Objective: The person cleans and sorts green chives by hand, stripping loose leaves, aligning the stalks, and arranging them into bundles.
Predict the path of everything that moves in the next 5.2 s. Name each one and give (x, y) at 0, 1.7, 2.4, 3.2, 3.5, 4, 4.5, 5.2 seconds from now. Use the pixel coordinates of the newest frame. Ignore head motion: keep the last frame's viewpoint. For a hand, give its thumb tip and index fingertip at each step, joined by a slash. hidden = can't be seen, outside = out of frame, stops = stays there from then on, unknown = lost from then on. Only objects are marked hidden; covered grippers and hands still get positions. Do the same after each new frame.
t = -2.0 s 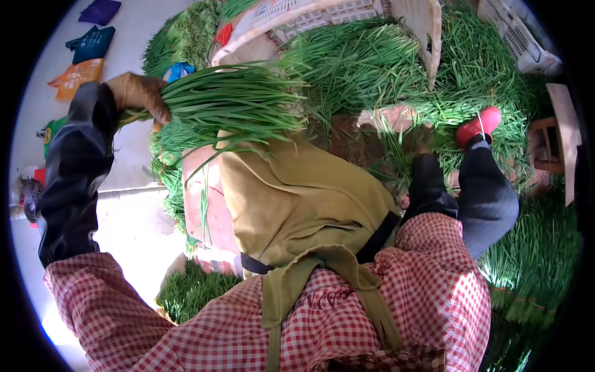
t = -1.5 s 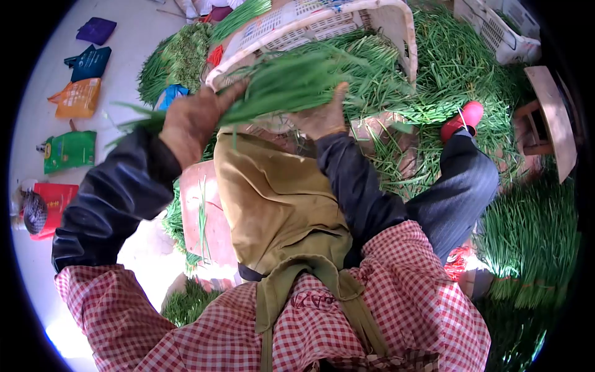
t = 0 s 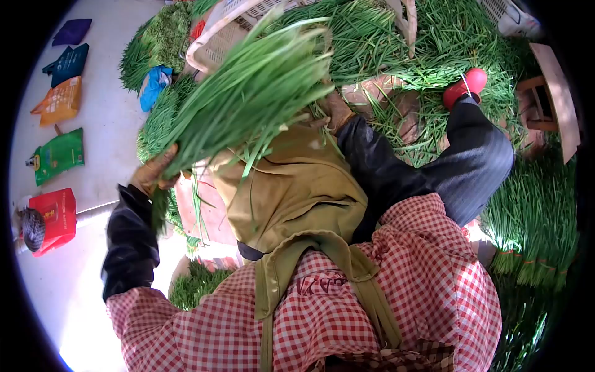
bunch of green chives: (244, 98) (246, 128) (243, 131) (252, 132) (250, 129) (238, 137) (237, 136) (238, 131)
left hand: (178, 149)/(192, 162) (214, 175)/(226, 183) (212, 176)/(221, 187) (221, 180)/(230, 192) (221, 176)/(231, 188) (209, 170)/(225, 191) (208, 169)/(227, 183) (203, 177)/(228, 187)
right hand: (326, 78)/(300, 89) (313, 104)/(304, 107) (376, 71)/(376, 66) (327, 27)/(318, 30) (323, 50)/(317, 52) (244, 93)/(247, 99) (249, 81)/(250, 93) (252, 129)/(267, 131)

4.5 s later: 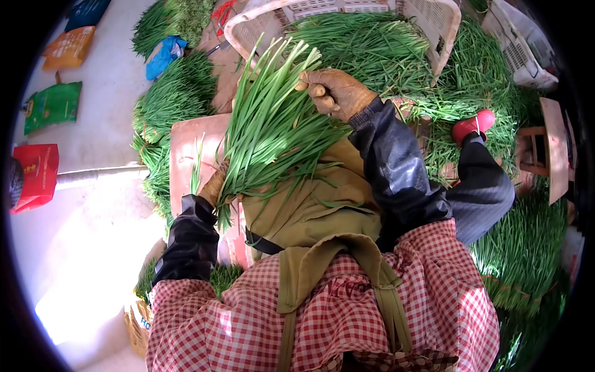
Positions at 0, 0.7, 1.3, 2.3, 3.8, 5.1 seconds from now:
left hand: (225, 153)/(242, 171) (221, 161)/(242, 176) (236, 187)/(244, 182) (227, 162)/(243, 182) (231, 161)/(246, 175) (232, 174)/(236, 189)
right hand: (304, 75)/(300, 87) (285, 122)/(297, 128) (397, 67)/(394, 74) (361, 57)/(338, 75) (344, 60)/(341, 64) (376, 103)/(373, 112)

